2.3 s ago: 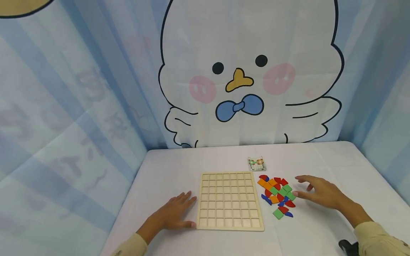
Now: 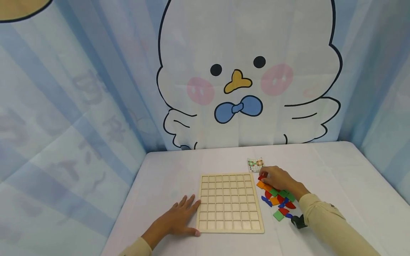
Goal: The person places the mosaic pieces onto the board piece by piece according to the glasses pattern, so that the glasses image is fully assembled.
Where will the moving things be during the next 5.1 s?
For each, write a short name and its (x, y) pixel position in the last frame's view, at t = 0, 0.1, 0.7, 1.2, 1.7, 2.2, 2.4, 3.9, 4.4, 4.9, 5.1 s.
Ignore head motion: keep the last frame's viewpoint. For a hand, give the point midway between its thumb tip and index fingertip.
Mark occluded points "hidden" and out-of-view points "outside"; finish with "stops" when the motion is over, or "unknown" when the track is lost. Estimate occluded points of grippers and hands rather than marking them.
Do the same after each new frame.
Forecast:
red quarter-circle tile: (262, 178) (262, 177) (264, 176) (257, 180) (251, 182) (250, 183) stops
right hand: (261, 179) (260, 178) (259, 177) (255, 180) (248, 183) stops

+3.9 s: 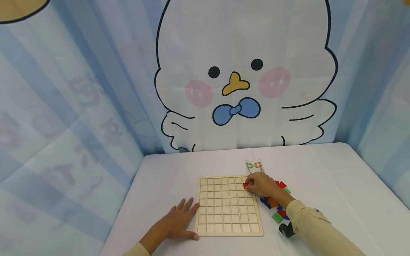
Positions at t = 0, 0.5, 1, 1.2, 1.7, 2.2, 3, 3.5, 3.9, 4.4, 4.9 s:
orange square tile: (260, 187) (260, 187) (260, 187) (260, 187) (260, 187) (260, 187) (259, 186) (258, 185) (256, 186) (251, 186) (246, 187)
right hand: (246, 186) (246, 186) (246, 186) (246, 186) (247, 184) (258, 181) (256, 186) (254, 186) (253, 186) (250, 185) (246, 186)

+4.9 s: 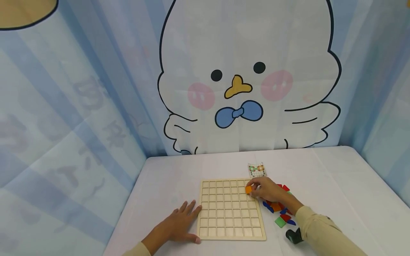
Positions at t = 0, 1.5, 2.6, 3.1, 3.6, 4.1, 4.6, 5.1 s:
right hand: (249, 190) (243, 189) (243, 188) (260, 185) (277, 186) (283, 187) (283, 188) (279, 185)

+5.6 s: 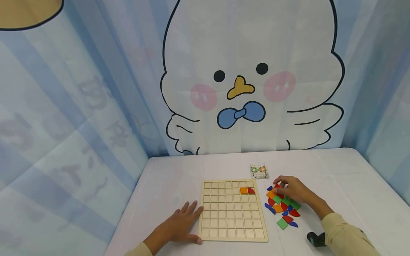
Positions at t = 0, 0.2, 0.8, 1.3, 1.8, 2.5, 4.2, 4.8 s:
red quarter-circle tile: (277, 186) (273, 186) (264, 189) (255, 189) (247, 190) (239, 191) stops
right hand: (273, 187) (270, 187) (262, 189) (254, 189) (248, 190) (240, 191) (238, 189) (254, 185)

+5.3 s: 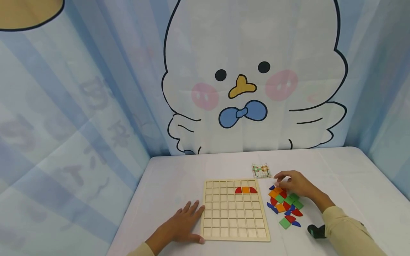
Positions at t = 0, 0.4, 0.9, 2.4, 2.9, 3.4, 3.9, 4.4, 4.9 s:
orange square tile: (278, 190) (278, 190) (278, 190) (276, 189) (267, 189) (254, 191) (245, 195) (240, 197) (239, 197)
right hand: (274, 181) (277, 187) (277, 189) (274, 188) (266, 188) (255, 190) (246, 194) (241, 197) (241, 198)

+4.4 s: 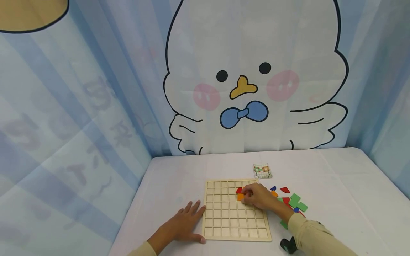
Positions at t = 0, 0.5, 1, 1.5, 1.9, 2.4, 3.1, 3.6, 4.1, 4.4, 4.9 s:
red quarter-circle tile: (285, 190) (285, 190) (285, 190) (285, 190) (285, 190) (284, 190) (285, 189) (283, 188) (275, 188) (269, 189) (260, 195)
right hand: (242, 197) (242, 198) (241, 197) (247, 192) (268, 185) (284, 187) (285, 190) (281, 188) (273, 189) (267, 190) (259, 195)

